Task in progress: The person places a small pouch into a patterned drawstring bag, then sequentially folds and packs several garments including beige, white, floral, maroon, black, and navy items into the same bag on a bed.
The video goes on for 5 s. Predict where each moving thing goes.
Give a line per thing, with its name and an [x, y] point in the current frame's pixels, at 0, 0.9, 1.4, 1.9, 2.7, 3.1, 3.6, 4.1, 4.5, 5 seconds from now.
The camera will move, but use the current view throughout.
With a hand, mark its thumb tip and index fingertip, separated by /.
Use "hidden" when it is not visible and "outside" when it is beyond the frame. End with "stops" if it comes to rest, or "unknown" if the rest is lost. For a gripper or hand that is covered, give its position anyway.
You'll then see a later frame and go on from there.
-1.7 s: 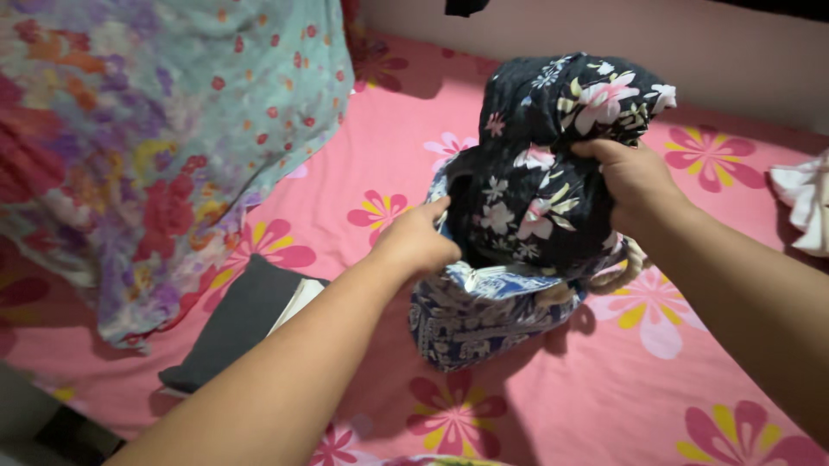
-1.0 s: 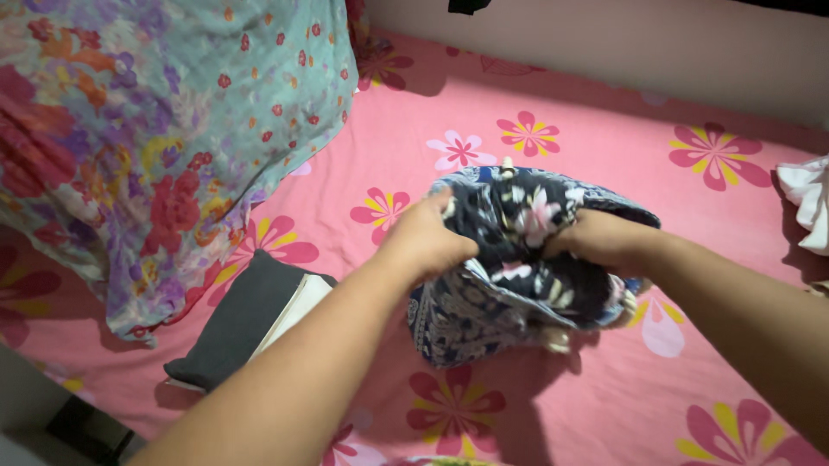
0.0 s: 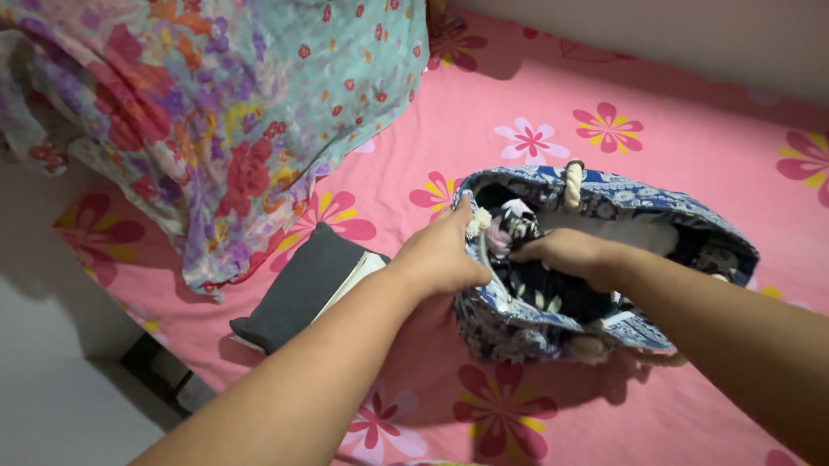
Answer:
blue elephant-print bag with rope handles: [583, 265] [587, 270] [584, 276] [559, 280] [557, 282] [576, 279] [578, 280] [571, 277] [557, 272] [557, 272]
black floral garment: [541, 265] [512, 256] [543, 269] [560, 270] [555, 292] [555, 292] [534, 284] [548, 290] stops
left hand: [484, 280]/[460, 193] [474, 284]/[449, 196] [492, 242]/[500, 189] [554, 326]/[587, 288] [548, 241]/[549, 211] [556, 216]/[539, 161] [493, 369]/[526, 276] [614, 284]/[621, 247] [781, 357]/[777, 328] outside
right hand: [517, 255]/[515, 263] [531, 292]/[533, 288] [626, 294]/[617, 277] [648, 348]/[623, 311] [649, 313]/[603, 295] [660, 374]/[601, 344] [674, 253]/[656, 186] [767, 290]/[738, 255] outside outside

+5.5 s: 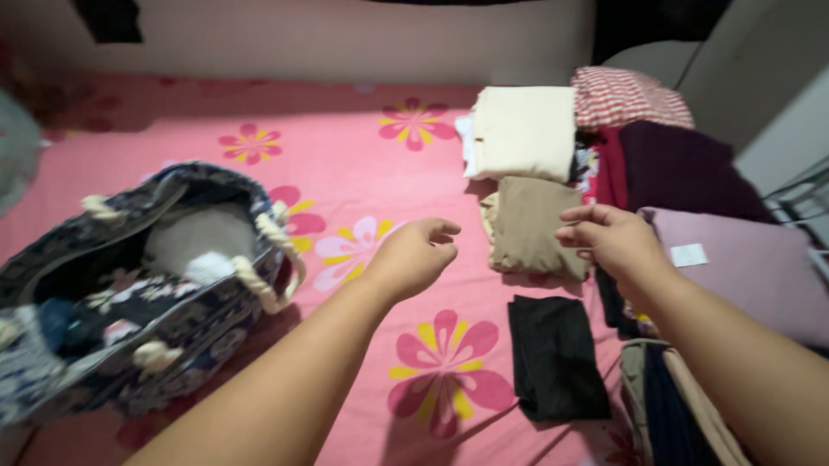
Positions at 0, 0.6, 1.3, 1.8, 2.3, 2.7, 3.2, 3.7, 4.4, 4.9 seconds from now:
dark maroon ribbed garment: [689, 172] [689, 172] [690, 168] [698, 167] [704, 160] [702, 181] [674, 203] [600, 243] [300, 288] [232, 302]
left hand: [449, 250]/[452, 231] [551, 223]/[550, 211] [633, 188]/[616, 190] [660, 174]/[624, 176] [682, 144]/[686, 154] [647, 184]/[639, 202] [562, 165]/[576, 208] [525, 200]/[508, 220] [249, 232]/[281, 250] [166, 263]/[208, 269]
right hand: [576, 225]/[565, 218] [687, 201]/[680, 197] [679, 227]/[677, 200] [685, 216]/[680, 202] [748, 178]/[678, 189] [719, 170]/[691, 166] [711, 171]/[662, 177] [628, 194]/[578, 205] [336, 229]/[333, 244] [273, 249]/[271, 263]

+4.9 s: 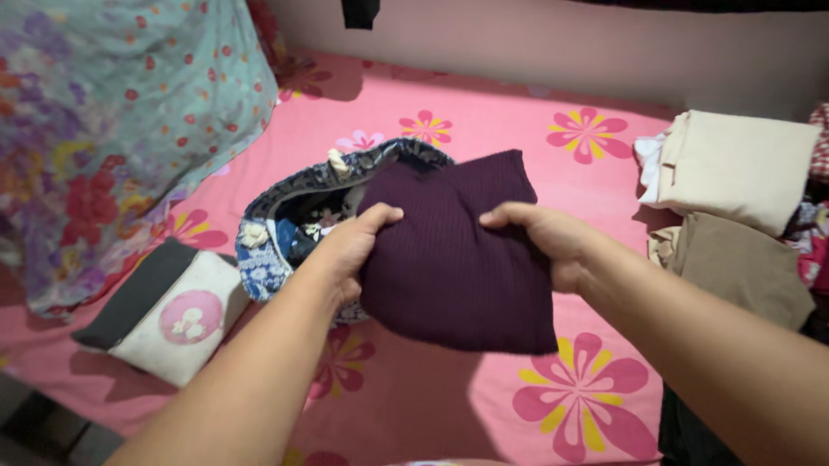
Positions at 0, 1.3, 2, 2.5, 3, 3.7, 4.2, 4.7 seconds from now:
blue elephant-print bag with rope handles: [324, 227] [383, 261] [377, 248] [379, 237] [390, 239] [385, 230] [381, 238] [381, 240]
dark maroon ribbed garment: [460, 256] [287, 142] [260, 157] [294, 205] [265, 206] [286, 203] [295, 218] [299, 217]
left hand: [398, 209]/[415, 223] [264, 225]/[269, 207] [257, 211]/[274, 174] [246, 224]/[253, 152] [264, 253]/[279, 193] [251, 237]/[243, 175] [258, 238]/[239, 177] [259, 238]/[248, 175]
right hand: [487, 220]/[473, 232] [353, 137]/[353, 140] [349, 185]/[346, 195] [345, 200]/[354, 213] [318, 236]/[326, 236] [343, 208]/[338, 218] [360, 240]/[378, 229] [373, 241]/[405, 218]

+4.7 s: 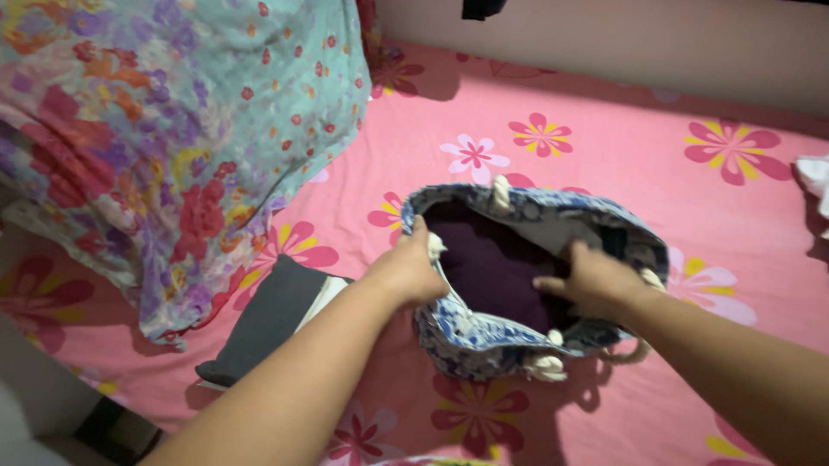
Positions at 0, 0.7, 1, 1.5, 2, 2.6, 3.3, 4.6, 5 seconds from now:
blue elephant-print bag with rope handles: [528, 278] [518, 285] [524, 270] [524, 271] [524, 265] [540, 275] [552, 244] [542, 251] [567, 215]
dark maroon ribbed garment: [495, 269] [524, 276] [519, 269] [531, 271] [527, 271] [575, 265] stops
left hand: [437, 288]/[411, 209] [475, 285]/[477, 284] [488, 312]/[492, 288] [487, 294]/[486, 284] [535, 335]/[514, 293] [519, 185]/[489, 165] [474, 201]/[493, 161] [440, 214]/[439, 172] [458, 156]/[460, 84]
right hand: [542, 287]/[573, 259] [576, 389]/[540, 346] [596, 356]/[587, 346] [603, 371]/[587, 362] [588, 348]/[568, 337] [624, 241]/[610, 229] [612, 165]/[622, 115] [628, 253]/[663, 225] [680, 149]/[670, 128]

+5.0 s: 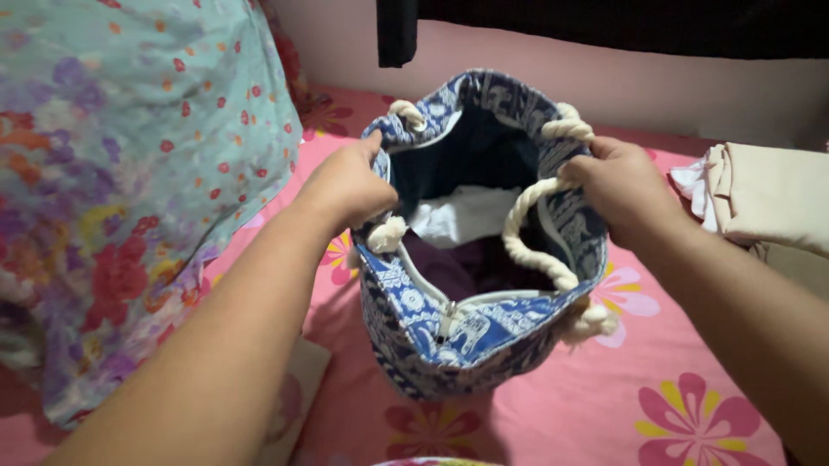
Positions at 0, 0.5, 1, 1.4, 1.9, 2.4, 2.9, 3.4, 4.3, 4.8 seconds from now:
blue elephant-print bag with rope handles: [477, 243] [455, 285] [467, 274] [468, 286] [477, 272] [460, 275] [467, 276] [465, 288] stops
dark maroon ribbed garment: [469, 269] [469, 269] [470, 300] [466, 319] stops
left hand: [379, 199]/[374, 134] [428, 268]/[434, 250] [522, 379]/[530, 392] [465, 308]/[474, 300] [389, 219]/[400, 181] [405, 263]/[418, 221] [414, 245]/[409, 194] [538, 237]/[553, 217] [761, 350]/[755, 331] [747, 365]/[738, 349]
right hand: [564, 177]/[554, 161] [539, 242]/[532, 221] [573, 229]/[564, 197] [576, 247]/[578, 230] [554, 247]/[548, 218] [544, 256]/[545, 230] [569, 256]/[593, 228] [648, 258]/[642, 239] outside outside

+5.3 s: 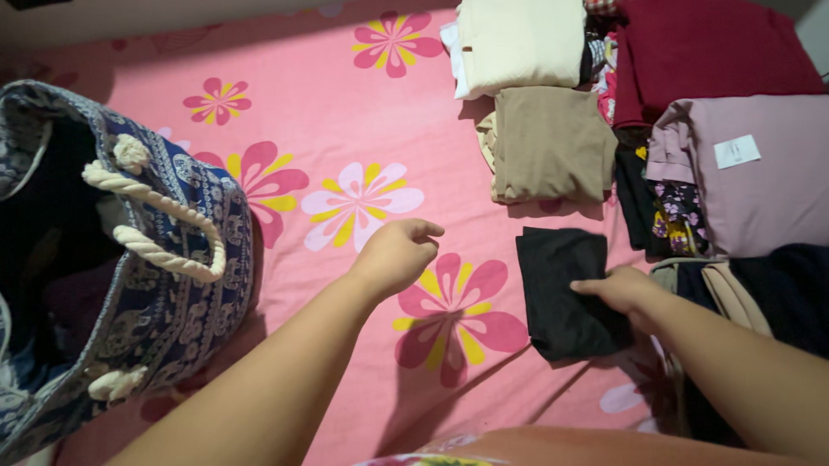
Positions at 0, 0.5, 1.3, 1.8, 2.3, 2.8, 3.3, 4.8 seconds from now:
small folded black garment: [571, 294] [505, 237] [28, 278] [1, 213] [88, 220] [106, 224] [125, 226] hidden
left hand: [430, 249]/[436, 232] [414, 219]/[412, 188] outside/[17, 194] [5, 215]/outside [39, 222]/[56, 195] [102, 229]/[115, 197] [110, 242]/[101, 222] [168, 227]/[197, 210]
right hand: [575, 285]/[589, 292] [521, 214]/[498, 196] [99, 258]/[80, 198] [76, 188]/[58, 177] [174, 200]/[155, 197] [165, 215]/[133, 215] [194, 206]/[190, 207] [299, 197]/[282, 184]

